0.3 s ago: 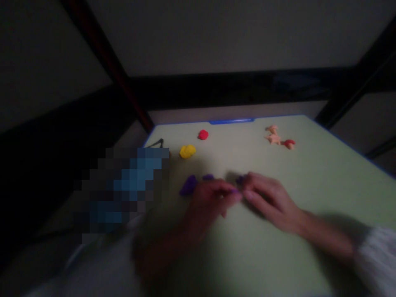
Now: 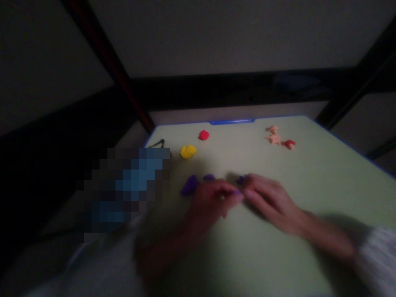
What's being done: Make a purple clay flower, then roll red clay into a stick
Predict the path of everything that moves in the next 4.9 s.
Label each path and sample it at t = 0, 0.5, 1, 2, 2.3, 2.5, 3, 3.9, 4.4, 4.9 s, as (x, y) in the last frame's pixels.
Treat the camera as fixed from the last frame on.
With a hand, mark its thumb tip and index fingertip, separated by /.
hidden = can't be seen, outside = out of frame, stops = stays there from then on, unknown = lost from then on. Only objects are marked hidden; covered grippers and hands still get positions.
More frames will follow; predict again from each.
right hand: (245, 193)/(249, 206) (245, 195)/(248, 208) (243, 203)/(243, 198) (249, 199)/(240, 195) (251, 199)/(240, 196) (247, 199)/(239, 193) (249, 198)/(238, 195) (244, 201)/(238, 199) (247, 201)/(237, 199) (246, 199)/(237, 195)

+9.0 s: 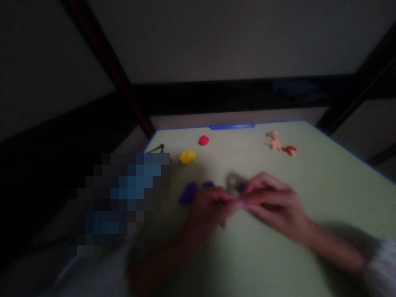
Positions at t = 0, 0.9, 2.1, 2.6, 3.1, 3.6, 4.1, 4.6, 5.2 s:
small purple clay petal: (242, 201) (243, 200) (241, 200) (238, 193) (239, 196) (239, 198) (237, 197) (236, 202) (232, 197)
left hand: (242, 202)/(240, 210) (240, 200)/(240, 208) (240, 200)/(239, 207) (237, 196)/(233, 203) (238, 199)/(235, 206) (238, 200)/(235, 207) (239, 206)/(231, 188) (237, 207)/(235, 189) (232, 202)/(234, 191)
right hand: (246, 208)/(238, 207) (246, 205)/(240, 201) (244, 201)/(242, 209) (245, 192)/(247, 204) (242, 199)/(245, 207) (241, 199)/(244, 208) (240, 198)/(248, 210) (240, 202)/(245, 214) (256, 173)/(260, 186)

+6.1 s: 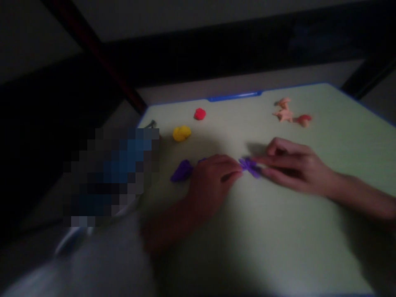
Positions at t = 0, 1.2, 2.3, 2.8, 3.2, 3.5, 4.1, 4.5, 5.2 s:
small purple clay piece: (202, 161) (202, 161) (202, 161) (202, 161) (202, 161) (206, 162) (239, 192) (246, 202) (234, 203)
left hand: (242, 174)/(245, 173) (242, 175)/(246, 174) (237, 173)/(240, 173) (208, 161)/(212, 163) (199, 160)/(201, 161) (207, 162)/(208, 165) (237, 186)/(233, 190) (249, 198)/(245, 212) (250, 211)/(230, 204)
right hand: (265, 173)/(251, 166) (259, 191)/(250, 174) (258, 192)/(246, 174) (264, 186)/(247, 169) (265, 180)/(249, 165) (262, 173)/(250, 165) (237, 202)/(228, 197) (239, 214)/(237, 206) (231, 227)/(219, 204)

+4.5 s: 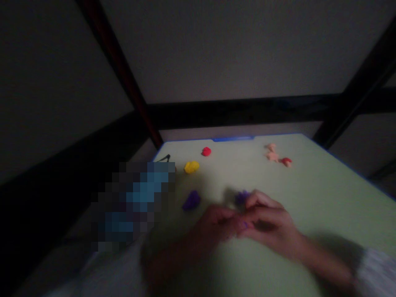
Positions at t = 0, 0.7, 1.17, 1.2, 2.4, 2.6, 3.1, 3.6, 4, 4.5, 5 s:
small purple clay piece: (244, 224) (236, 225) (231, 226) (232, 227) (233, 223) (236, 215) (241, 214) (239, 217) (239, 216) (236, 215) (235, 217)
left hand: (247, 223)/(245, 238) (248, 237)/(233, 232) (247, 238)/(229, 229) (247, 239)/(230, 230) (249, 236)/(243, 231) (244, 222)/(244, 222) (241, 208)/(246, 236) (236, 206)/(238, 236) (236, 205)/(234, 234) (233, 202)/(231, 236) (236, 203)/(233, 237)
right hand: (240, 234)/(238, 229) (234, 246)/(224, 227) (236, 255)/(225, 224) (237, 256)/(225, 224) (249, 220)/(232, 213) (249, 216)/(234, 213) (241, 221)/(234, 215) (239, 223)/(241, 227) (239, 225)/(239, 226) (238, 225)/(241, 220) (240, 222)/(244, 227)

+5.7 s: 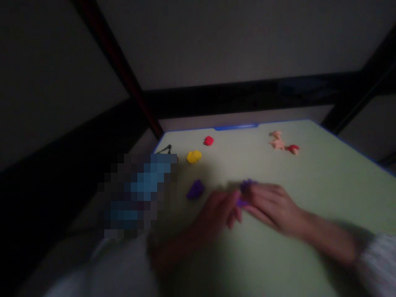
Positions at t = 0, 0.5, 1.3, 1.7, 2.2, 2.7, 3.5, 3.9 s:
small purple clay piece: (242, 202) (243, 198) (245, 201) (248, 202) (225, 181) (235, 191) (242, 202) (231, 188)
left hand: (239, 191)/(237, 222) (237, 188)/(238, 216) (237, 190)/(236, 217) (244, 198)/(240, 216) (226, 184)/(227, 183) (238, 194)/(237, 189) (243, 202)/(239, 206) (227, 189)/(230, 188)
right hand: (246, 210)/(246, 210) (245, 212)/(242, 203) (246, 206)/(245, 207) (246, 205)/(248, 212) (252, 178)/(244, 175) (245, 191)/(245, 194) (245, 199)/(251, 212) (256, 174)/(259, 187)

